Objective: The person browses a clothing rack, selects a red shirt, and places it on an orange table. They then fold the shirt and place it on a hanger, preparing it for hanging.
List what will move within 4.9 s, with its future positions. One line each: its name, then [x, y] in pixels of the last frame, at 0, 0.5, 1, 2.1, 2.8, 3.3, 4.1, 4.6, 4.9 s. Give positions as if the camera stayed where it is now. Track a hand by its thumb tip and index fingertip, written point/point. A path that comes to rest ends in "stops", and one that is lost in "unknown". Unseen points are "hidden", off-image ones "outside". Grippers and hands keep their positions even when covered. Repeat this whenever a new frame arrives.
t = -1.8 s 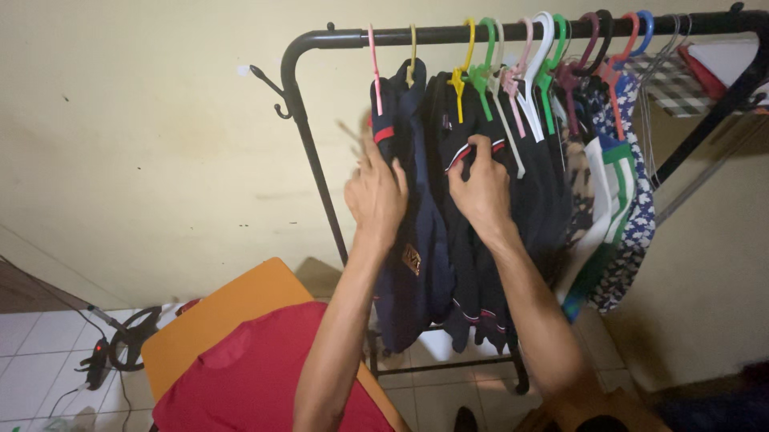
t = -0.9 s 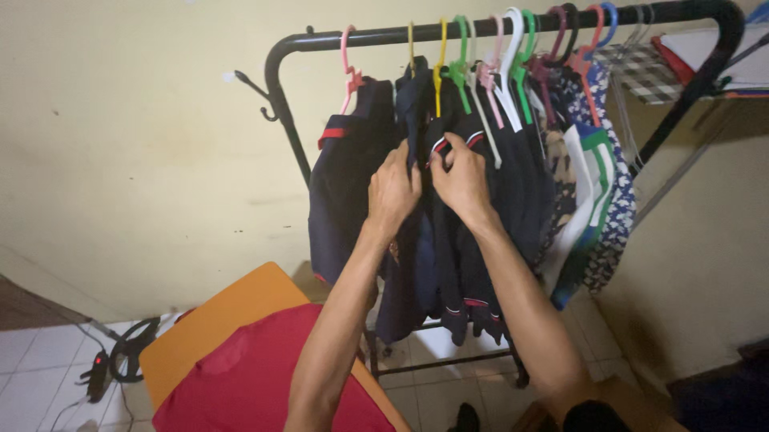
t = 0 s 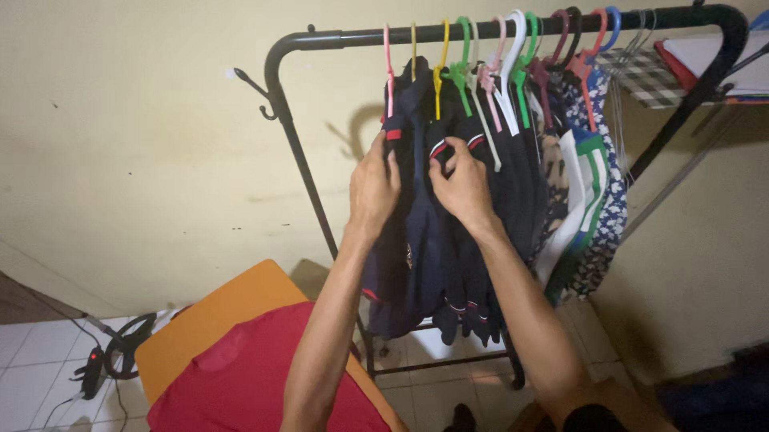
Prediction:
red long-sleeved shirt: [250, 384] [250, 384] [250, 384] [250, 384] [250, 384] [250, 384] outside [290, 408] [290, 408]
navy shirt with red trim on a pink hanger: [387, 210] [389, 202] [409, 237] stops
left hand: [390, 153]/[380, 129] [404, 185]/[370, 157] [431, 212]/[410, 179] [536, 264]/[527, 249] [446, 408]/[446, 410] outside outside outside/[252, 415] [266, 402]/[242, 389]
right hand: [432, 161]/[446, 139] [440, 198]/[457, 168] [612, 194]/[625, 181] [603, 305]/[603, 300] [493, 381]/[489, 388] outside [404, 426]/[404, 416] [325, 378]/[321, 348] [314, 354]/[317, 323]

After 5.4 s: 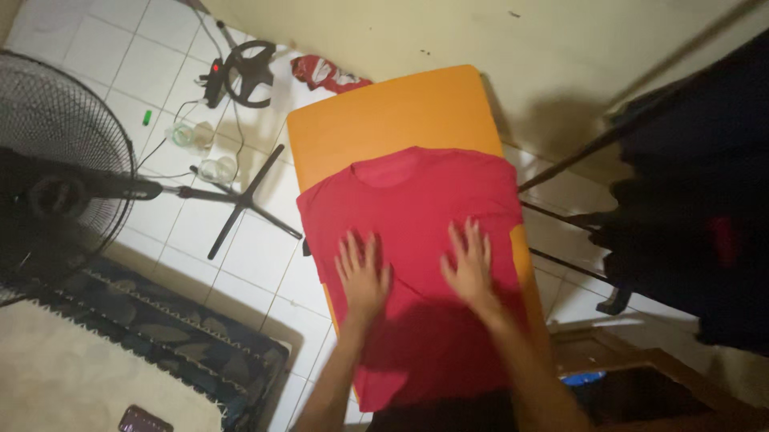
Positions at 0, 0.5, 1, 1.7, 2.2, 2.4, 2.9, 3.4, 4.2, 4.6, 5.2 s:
left hand: [388, 265]/[371, 236] [399, 352]/[381, 311] [419, 304]/[405, 282] outside outside outside outside unknown
right hand: [444, 258]/[456, 225] [507, 315]/[515, 286] [630, 340]/[661, 326] outside outside unknown

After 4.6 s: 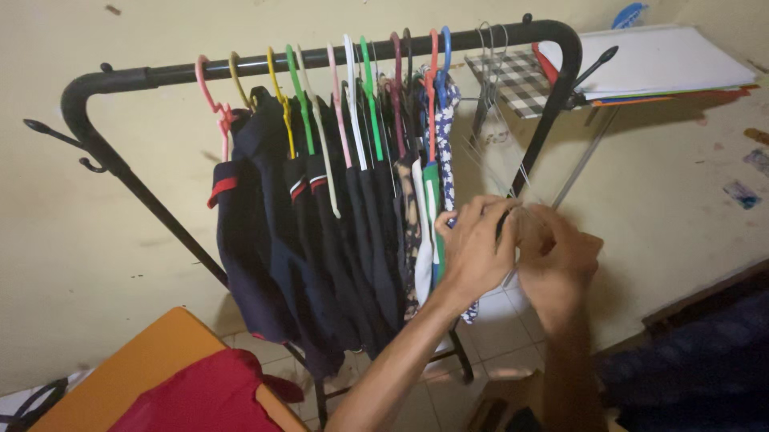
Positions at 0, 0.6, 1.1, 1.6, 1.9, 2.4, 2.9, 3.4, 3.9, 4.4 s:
thin wire hanger: [490, 138] [483, 135] [481, 134] [467, 121] [474, 114] [473, 111] [475, 145] [454, 193] [312, 281] [187, 357]
bunch of thin wire hangers: [502, 130] [498, 126] [498, 126] [492, 121] [500, 116] [553, 114] [516, 112] [500, 119] hidden hidden
left hand: [511, 219]/[517, 201] [505, 220]/[507, 217] [500, 224]/[498, 224] [482, 202]/[483, 209] [481, 196]/[484, 206] [479, 190]/[472, 200] [480, 245]/[481, 252] [448, 315]/[453, 318] [443, 375]/[441, 371] outside
right hand: [532, 222]/[538, 213] [527, 223]/[527, 209] [518, 211]/[514, 206] [530, 201]/[518, 201] [551, 192]/[536, 195] [638, 162]/[613, 174] [562, 190]/[547, 194] [538, 202]/[529, 183] [526, 221]/[532, 198] [336, 371]/[333, 336]

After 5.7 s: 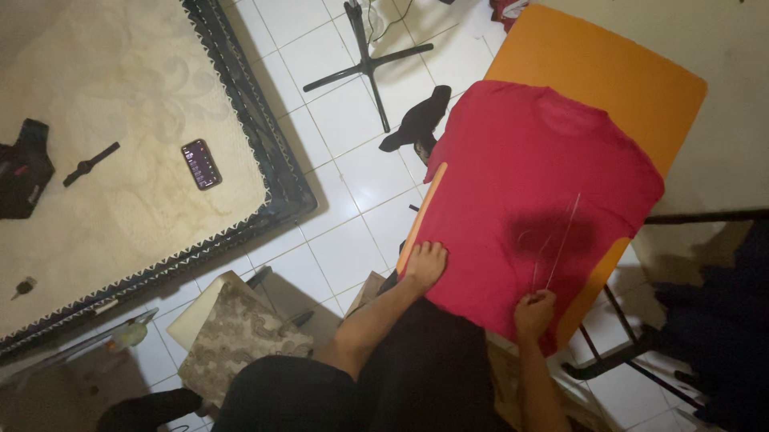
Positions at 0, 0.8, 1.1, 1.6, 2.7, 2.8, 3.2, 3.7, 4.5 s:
red long-sleeved shirt: [529, 210] [511, 222] [530, 219] [529, 225] [529, 258] [527, 271] [518, 318] [516, 391] outside
thin wire hanger: [558, 250] [523, 274] [555, 252] [537, 245] [514, 244] [522, 245] [518, 264] [528, 275] [555, 396]
left hand: [440, 261]/[439, 251] [406, 278]/[401, 272] [470, 217]/[463, 213] [517, 146]/[504, 122] [502, 158]/[503, 135] [501, 171]/[502, 148] [495, 191]/[495, 181] [518, 291]/[532, 274] [546, 343]/[557, 344]
right hand: [529, 292]/[541, 287] [503, 318]/[515, 312] [529, 298]/[534, 296] [524, 286]/[532, 283] [524, 293]/[526, 281] [528, 297]/[527, 284] [549, 319]/[533, 306] [553, 310]/[527, 302] [603, 300]/[610, 268]

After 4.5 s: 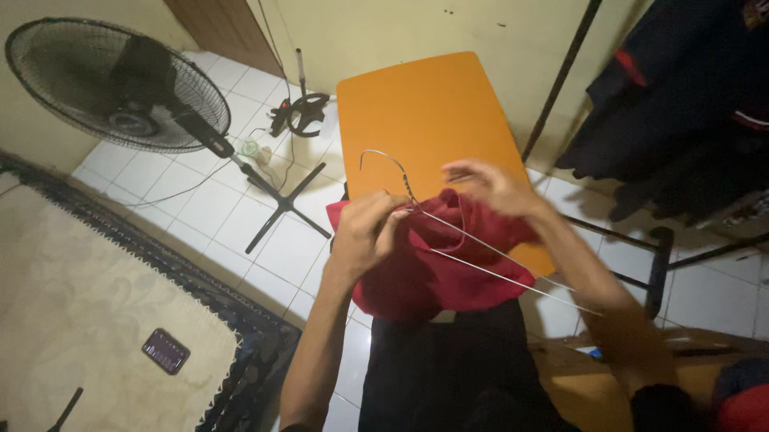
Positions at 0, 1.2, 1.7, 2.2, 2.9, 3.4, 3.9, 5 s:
red long-sleeved shirt: [435, 254] [442, 241] [431, 240] [420, 215] [396, 199] [413, 196] [428, 192] [416, 199]
thin wire hanger: [439, 238] [410, 197] [420, 181] [404, 126] [401, 82] [414, 81] [448, 74] [423, 49]
left hand: [401, 209]/[403, 202] [376, 185]/[375, 176] [387, 172]/[388, 166] [370, 107]/[373, 101] [302, 74]/[300, 78] [322, 80]/[319, 83] [316, 82]/[317, 83] [306, 72]/[295, 67]
right hand: [466, 194]/[452, 175] [518, 219]/[491, 174] [487, 169]/[487, 157] [480, 115]/[481, 100] [571, 59]/[569, 71] [523, 97]/[526, 81] [529, 59]/[520, 57] [526, 43]/[526, 39]

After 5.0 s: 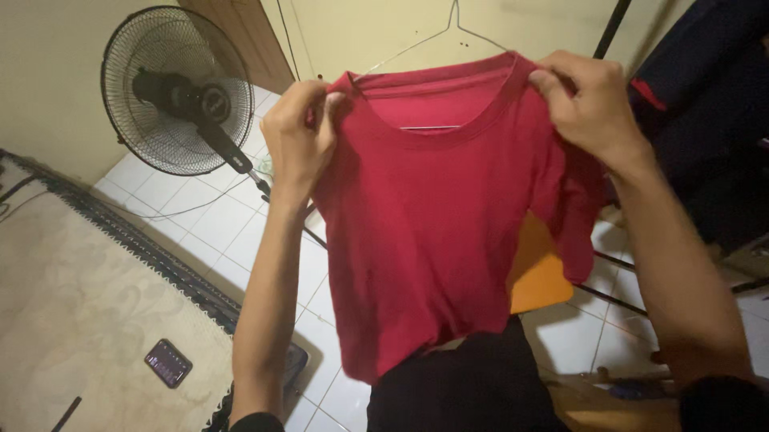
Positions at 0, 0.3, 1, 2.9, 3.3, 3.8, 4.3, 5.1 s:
red long-sleeved shirt: [433, 216] [461, 206] [454, 216] [409, 136] [434, 174] [410, 203] [404, 211] [408, 196]
thin wire hanger: [445, 78] [484, 69] [441, 99] [424, 16] [431, 37] [418, 43] [411, 49] [400, 59]
left hand: [337, 95]/[327, 90] [340, 162]/[329, 143] [365, 95]/[367, 96] [134, 71]/[154, 55] [328, 49]/[306, 32] [310, 32]/[295, 45] [300, 38]/[283, 60] [328, 32]/[322, 43]
right hand: [541, 76]/[541, 71] [596, 51]/[593, 48] [548, 74]/[547, 77] outside [602, 9]/[605, 19] outside/[621, 0] [592, 68]/[580, 69] [511, 71]/[509, 69]

